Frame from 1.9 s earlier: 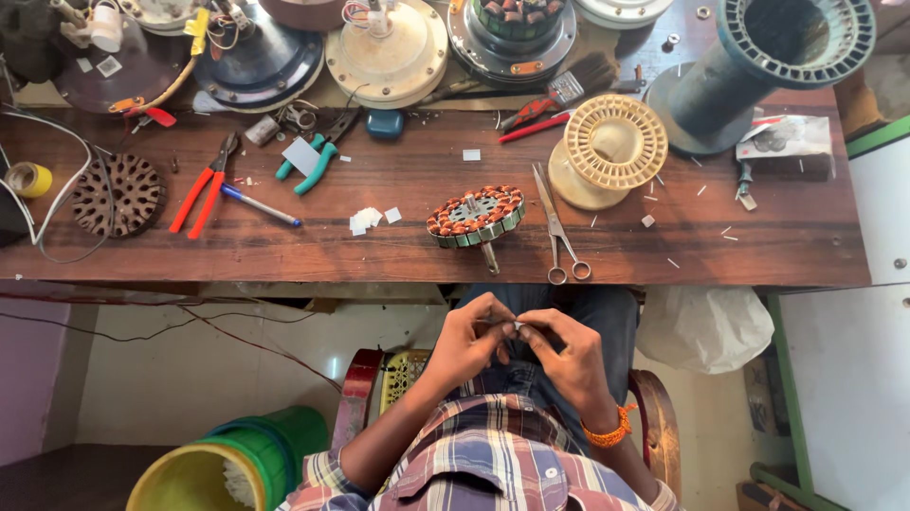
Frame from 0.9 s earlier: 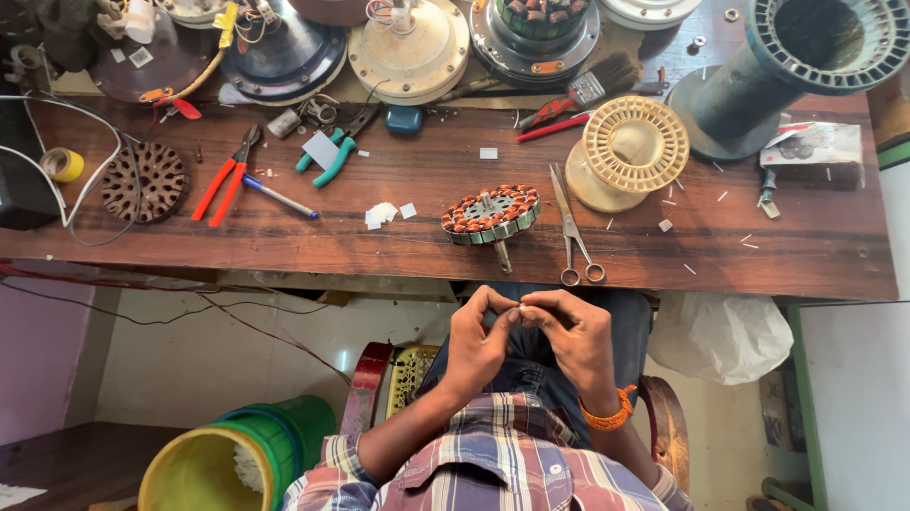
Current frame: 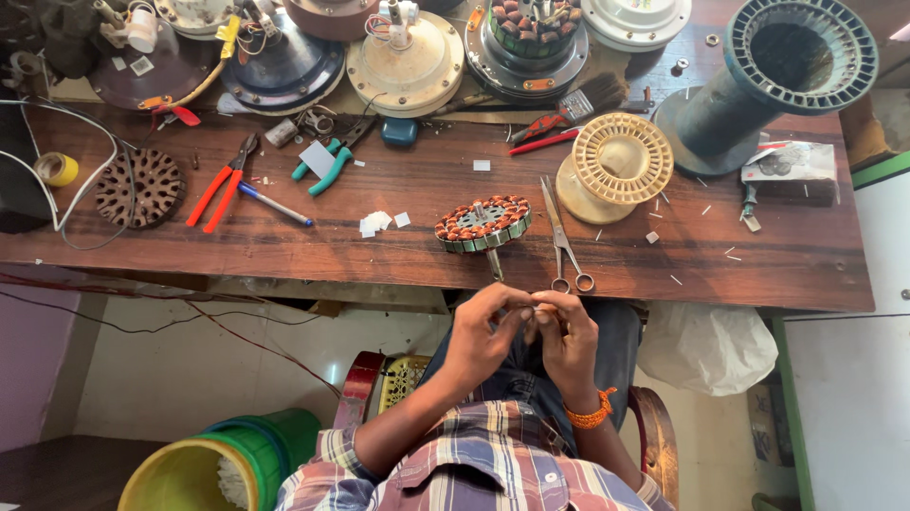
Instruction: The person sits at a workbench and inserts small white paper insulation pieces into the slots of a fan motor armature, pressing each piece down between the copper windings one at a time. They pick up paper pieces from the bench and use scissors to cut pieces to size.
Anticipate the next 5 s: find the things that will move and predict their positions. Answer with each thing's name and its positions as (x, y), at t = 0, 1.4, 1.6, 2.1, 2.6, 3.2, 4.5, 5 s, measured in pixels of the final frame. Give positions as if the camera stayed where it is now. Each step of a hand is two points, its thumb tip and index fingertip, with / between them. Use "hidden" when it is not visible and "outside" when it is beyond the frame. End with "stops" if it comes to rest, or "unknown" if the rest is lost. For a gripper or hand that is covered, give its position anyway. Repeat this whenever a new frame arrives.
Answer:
small white paper piece: (535, 308) hidden hidden (512, 315) (510, 324) (507, 334) (573, 386) (791, 384)
left hand: (526, 313)/(530, 303) (522, 325)/(525, 320) (519, 329)/(520, 329) (509, 315)/(504, 317) (508, 311)/(507, 307) (502, 343)/(505, 325) (486, 312)/(487, 225) (398, 262)/(420, 206)
right hand: (537, 310)/(538, 296) (530, 334)/(535, 323) (528, 336)/(530, 327) (515, 319)/(517, 306) (518, 306)/(518, 301) (517, 327)/(517, 329) (572, 384)/(573, 375) (781, 385)/(778, 377)

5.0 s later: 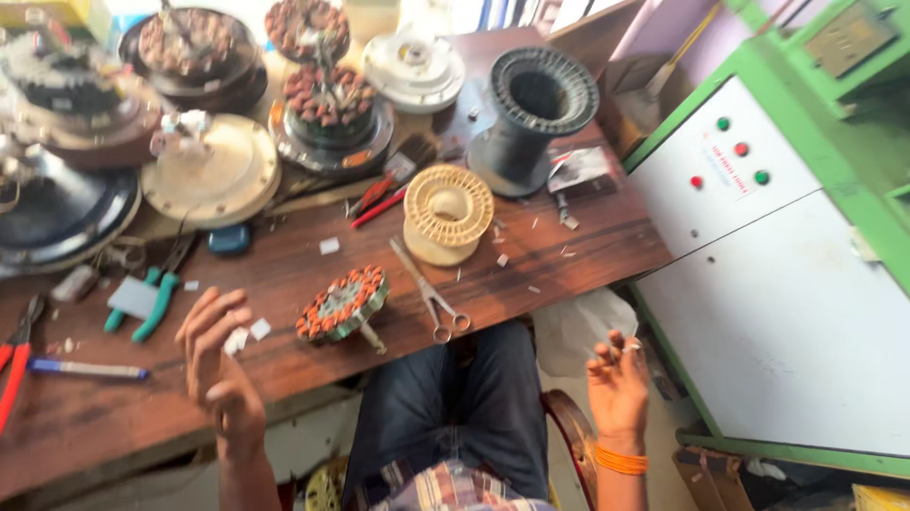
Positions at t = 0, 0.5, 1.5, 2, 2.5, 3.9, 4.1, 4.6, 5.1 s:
copper-wound fan armature with shaft: (343, 304) (343, 304) (343, 304) (357, 298) (355, 296) (349, 287) (348, 288) (340, 280) (333, 277)
small white paper piece: (634, 343) (589, 354) (512, 372) (509, 372) (493, 372) (459, 317) (397, 314) (362, 304) (353, 299)
left hand: (230, 385)/(246, 313) (225, 409)/(268, 359) (358, 363)/(324, 310) (367, 327)/(346, 286) (359, 328)/(329, 287) (358, 300)/(327, 252) (361, 298)/(309, 244) (351, 293)/(299, 237) (343, 290)/(319, 246)

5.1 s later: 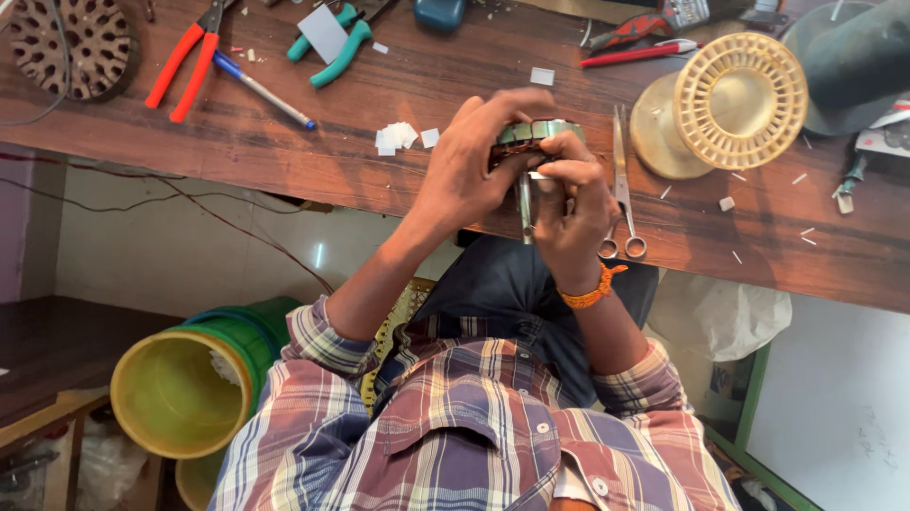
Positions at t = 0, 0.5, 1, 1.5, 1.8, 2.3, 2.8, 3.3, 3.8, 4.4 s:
copper-wound fan armature with shaft: (535, 141) (538, 148) (532, 151) (535, 155) (527, 156) (528, 154) (530, 162) (527, 156) stops
small white paper piece: (537, 176) outside (738, 283) (583, 206) (613, 202) (629, 185) (631, 220) (554, 157) (544, 155) (546, 162)
left hand: (531, 158)/(542, 93) (526, 162)/(547, 111) (525, 174)/(535, 100) (503, 127)/(520, 96) (518, 171)/(522, 117) (516, 170)/(521, 115) (527, 184)/(532, 117) (533, 175)/(539, 122) (535, 168)/(547, 121) (535, 167)/(544, 126)
right hand: (540, 170)/(550, 165) outside (749, 289)/(739, 277) (594, 209)/(591, 204) (621, 204)/(615, 201) (641, 194)/(638, 193) (637, 220)/(641, 215) (561, 159)/(568, 154) (554, 158)/(559, 154) (562, 168)/(561, 162)

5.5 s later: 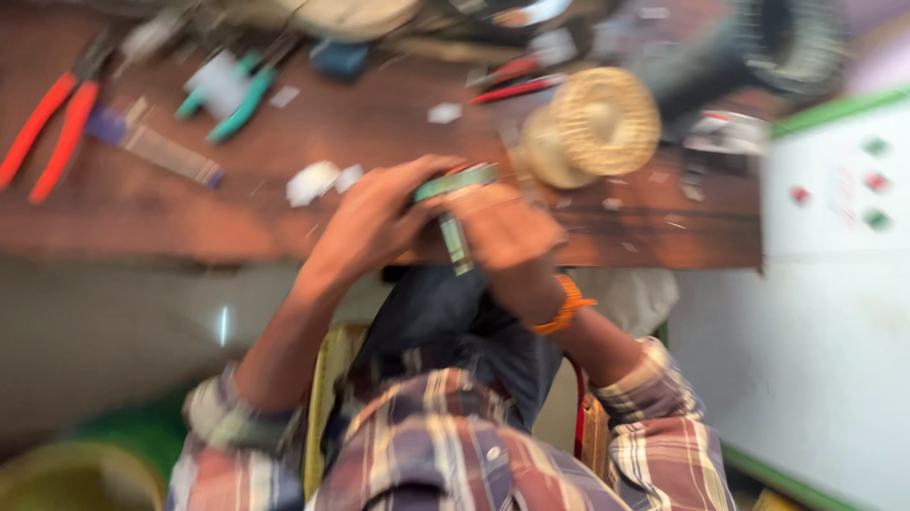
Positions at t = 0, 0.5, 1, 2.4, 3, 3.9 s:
copper-wound fan armature with shaft: (455, 185) (456, 199) (448, 212) (434, 224) (453, 216) (454, 217)
left hand: (444, 204)/(460, 162) (431, 216)/(444, 174) (441, 228)/(438, 178) (430, 229)/(404, 211) (445, 217)/(435, 191) (451, 227)/(437, 192)
right hand: (470, 224)/(455, 193) (455, 233)/(449, 208) (450, 223)/(461, 176) (439, 240)/(438, 195) (454, 226)/(461, 184) (468, 224)/(480, 182)

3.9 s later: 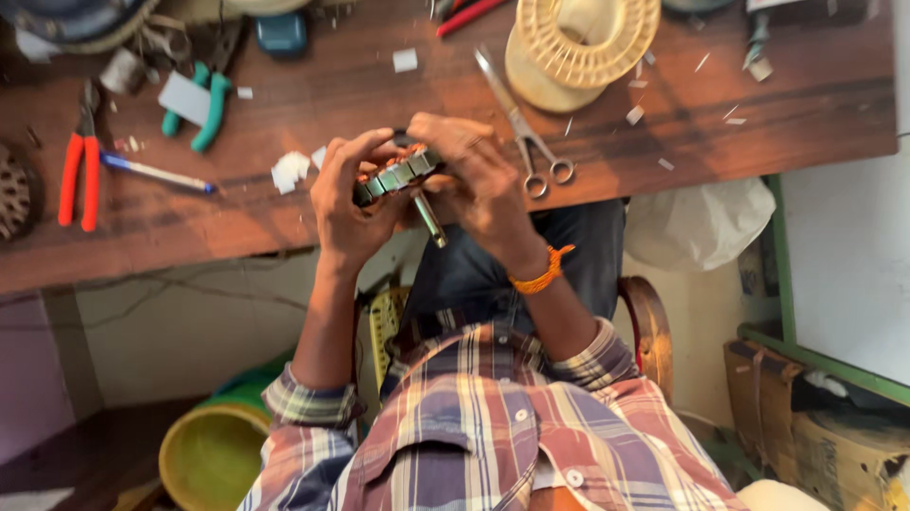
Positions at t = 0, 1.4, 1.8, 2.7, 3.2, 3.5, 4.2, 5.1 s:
copper-wound fan armature with shaft: (398, 175) (433, 138) stops
metal scissors: (522, 128) (522, 128) (528, 139) (534, 267) (516, 286) (507, 287) (544, 258) (512, 141)
small white paper piece: (320, 156) (320, 156) (358, 220) (465, 246) (494, 239) (485, 242) (466, 232) (481, 254)
left hand: (420, 182)/(390, 148) (331, 178)/(299, 149) (371, 244)/(353, 224) (461, 251)/(462, 235) (485, 237)/(488, 229) (476, 238)/(481, 234) (461, 235)/(465, 231) (477, 255)/(475, 250)
right hand: (426, 177)/(425, 127) (569, 163)/(564, 158) (553, 199)/(566, 166) (532, 297)/(521, 279) (517, 366)/(489, 315) (512, 362)/(482, 315) (538, 321)/(526, 286) (486, 258)/(489, 242)

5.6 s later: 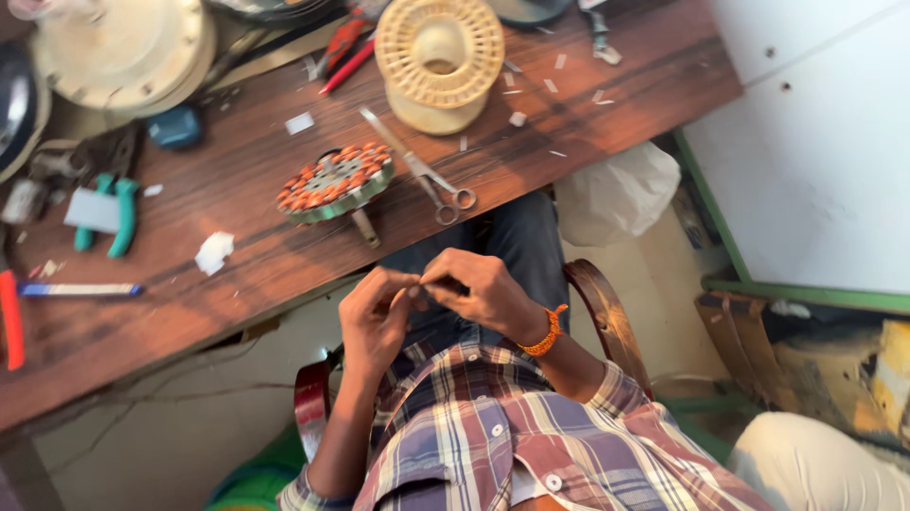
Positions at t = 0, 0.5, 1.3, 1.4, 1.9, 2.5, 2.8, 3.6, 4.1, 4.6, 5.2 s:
small white paper piece: (421, 282) (404, 281) (375, 280) (378, 271) (389, 241) (397, 253) (388, 262) (397, 269) (381, 264) (387, 270) hidden
left hand: (415, 288)/(417, 285) (404, 296)/(404, 295) (374, 282)/(368, 284) (376, 280)/(368, 278) (387, 245)/(388, 243) (397, 255)/(393, 254) (388, 266)/(386, 260) (398, 269)/(399, 270) (376, 267)/(370, 267) (380, 281)/(377, 268) (401, 298)/(393, 290)
right hand: (429, 289)/(428, 278) (429, 308)/(421, 299) (384, 277)/(381, 267) (383, 266)/(380, 263) (420, 257)/(414, 238) (406, 254)/(400, 246) (396, 265)/(392, 255) (406, 278)/(401, 265) (391, 261)/(389, 250) (398, 270)/(395, 257) (419, 277)/(419, 278)

